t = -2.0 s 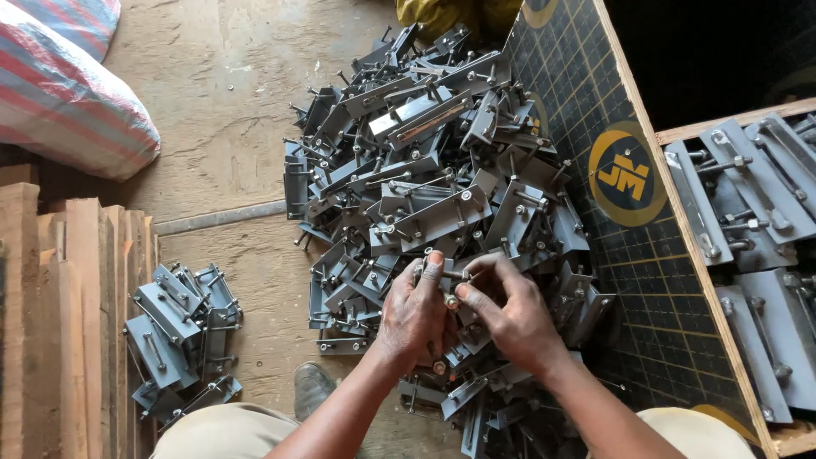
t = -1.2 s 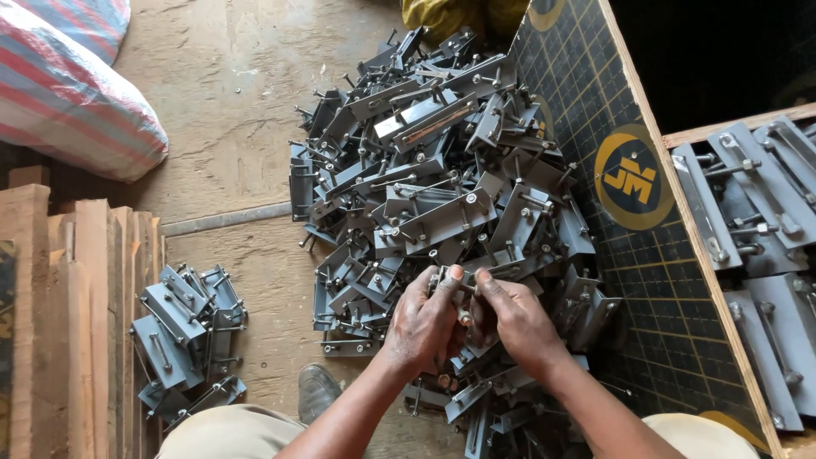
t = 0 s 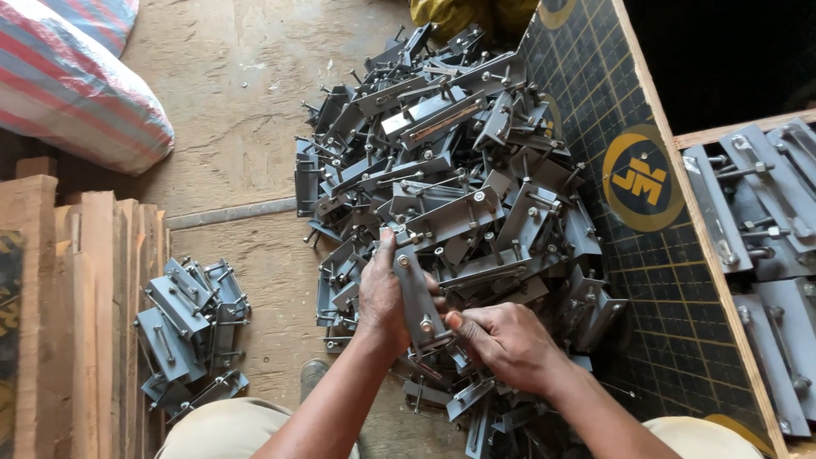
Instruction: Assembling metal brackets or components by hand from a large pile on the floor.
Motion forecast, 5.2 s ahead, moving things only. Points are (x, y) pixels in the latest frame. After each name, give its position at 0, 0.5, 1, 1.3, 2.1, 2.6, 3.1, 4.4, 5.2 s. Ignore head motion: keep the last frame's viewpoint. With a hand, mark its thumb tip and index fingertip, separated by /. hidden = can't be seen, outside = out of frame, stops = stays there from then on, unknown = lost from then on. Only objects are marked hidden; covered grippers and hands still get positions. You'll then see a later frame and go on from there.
gray metal angle bracket with bolts: (418, 296) (417, 295) (415, 292) (415, 293) (445, 328) (448, 326) (443, 323) (249, 287) (199, 370)
left hand: (384, 230)/(407, 256) (381, 230)/(411, 253) (375, 231)/(423, 263) (372, 230)/(418, 250) (455, 254)/(469, 288) (444, 256)/(417, 263) (437, 256)/(442, 283) (187, 314)/(218, 248) (201, 389)/(197, 391)
right hand: (451, 319)/(480, 356) (453, 339)/(455, 321) (446, 339)/(450, 326) (440, 342)/(461, 342) (474, 288)/(477, 269) (480, 298)/(478, 288) (475, 288)/(472, 312) (349, 349)/(327, 281) (183, 389)/(158, 378)

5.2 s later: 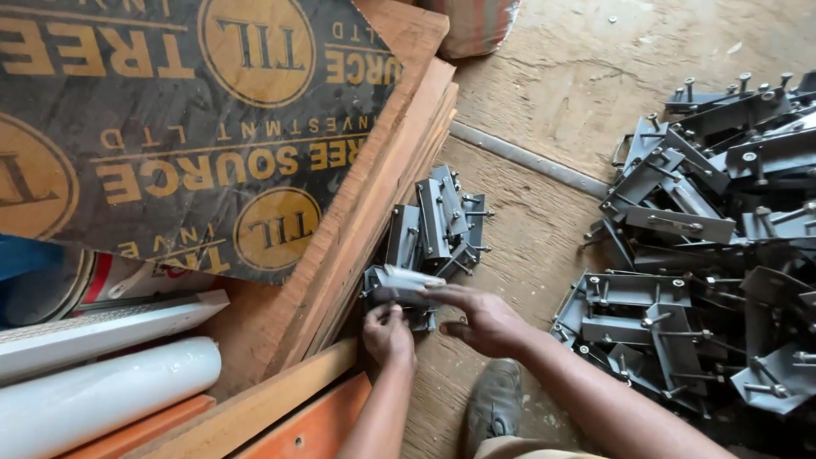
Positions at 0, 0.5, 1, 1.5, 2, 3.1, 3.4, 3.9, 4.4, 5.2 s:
gray metal angle bracket with bolts: (403, 286) (404, 297) (408, 304) stops
left hand: (397, 304)/(392, 303) (393, 287)/(394, 303) (669, 288)/(668, 302) outside outside outside outside outside outside outside
right hand: (443, 326)/(423, 296) (478, 349)/(471, 322) outside outside outside outside outside outside outside outside

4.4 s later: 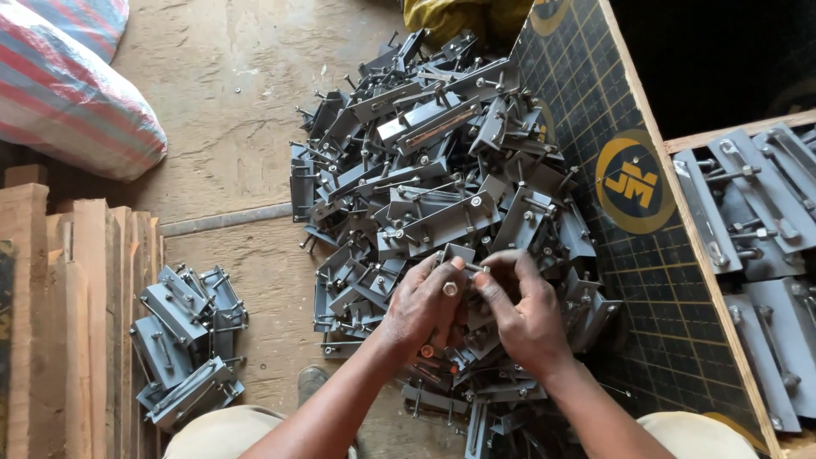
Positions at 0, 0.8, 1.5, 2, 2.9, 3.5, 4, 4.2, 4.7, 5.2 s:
gray metal angle bracket with bolts: (446, 303) (468, 312) (475, 316) (439, 286) (441, 287) (445, 284) (450, 275) (459, 274) (471, 278) (481, 283)
left hand: (470, 261)/(471, 291) (495, 274)/(491, 306) (489, 273)/(490, 295) (422, 225)/(448, 243) (428, 228)/(454, 245) (434, 227)/(460, 249) (464, 266)/(458, 256) (468, 279)/(461, 267) (482, 283)/(463, 245) (492, 297)/(480, 259)
right hand: (483, 275)/(485, 268) (512, 258)/(497, 308) (514, 298)/(519, 278) (481, 335)/(478, 328) (464, 343)/(473, 320) (476, 328)/(479, 341) (493, 301)/(499, 282) (502, 296)/(513, 268) (518, 285)/(514, 284) (528, 281)/(510, 278)

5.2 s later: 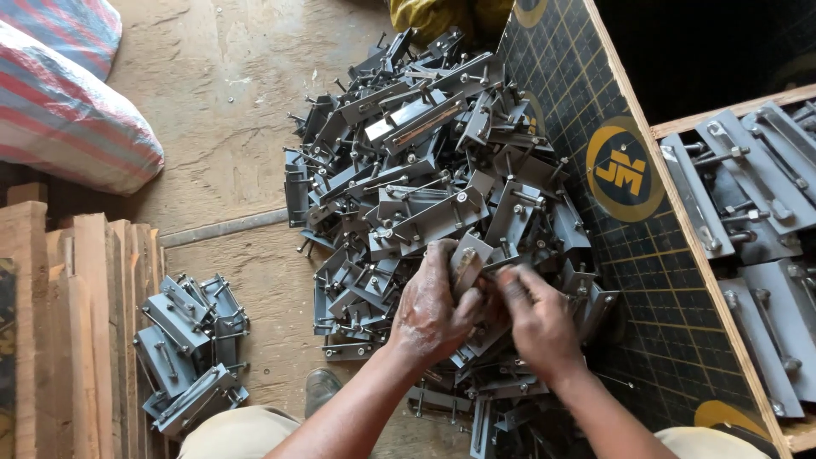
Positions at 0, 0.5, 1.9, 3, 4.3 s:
gray metal angle bracket with bolts: (464, 278) (464, 277) (439, 272) (435, 270) (451, 284)
left hand: (475, 291)/(461, 254) (469, 290)/(459, 251) (454, 265)/(433, 256) (455, 263)/(434, 256) (431, 257)/(473, 241)
right hand: (509, 273)/(496, 272) (509, 269)/(493, 271) (469, 304)/(484, 346) (471, 309)/(482, 294) (481, 288)/(472, 277)

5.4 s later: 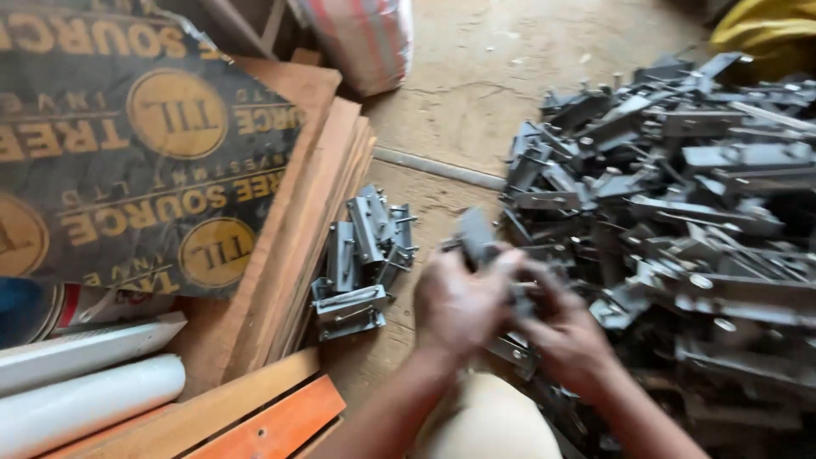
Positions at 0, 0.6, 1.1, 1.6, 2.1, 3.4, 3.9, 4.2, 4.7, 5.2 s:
gray metal angle bracket with bolts: (490, 261) (345, 273) (343, 282) stops
left hand: (517, 253)/(496, 268) (339, 278)/(337, 295) (451, 244)/(448, 259) outside (748, 255)/(723, 272) outside outside outside outside outside
right hand: (501, 312)/(499, 267) (400, 308)/(398, 276) (541, 362)/(532, 344) outside outside outside outside outside outside outside

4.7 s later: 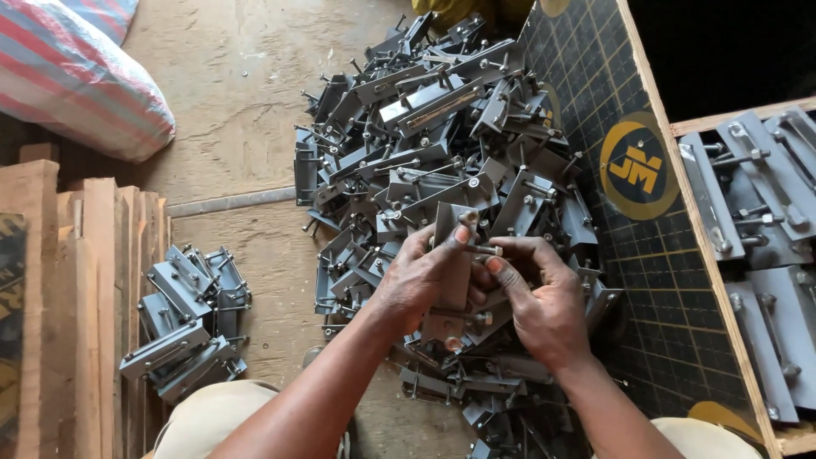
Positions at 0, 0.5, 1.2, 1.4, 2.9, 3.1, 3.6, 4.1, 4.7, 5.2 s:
gray metal angle bracket with bolts: (450, 274) (452, 274) (455, 288) (452, 283) (447, 281) (429, 264) stops
left hand: (470, 228)/(476, 245) (468, 230)/(480, 240) (488, 244)/(482, 258) (479, 239)/(473, 252) (469, 234)/(466, 244) (442, 214)/(430, 218) (448, 216)/(445, 222) (446, 214)/(442, 221) (444, 212)/(438, 220) (445, 212)/(435, 220)
right hand: (489, 258)/(491, 240) (487, 262)/(492, 238) (510, 252)/(495, 275) (497, 261)/(494, 259) (476, 278)/(482, 294) (477, 305)/(476, 292) (478, 279)/(480, 316) (475, 295)/(464, 292) (484, 291)/(483, 328) (467, 297)/(467, 292)

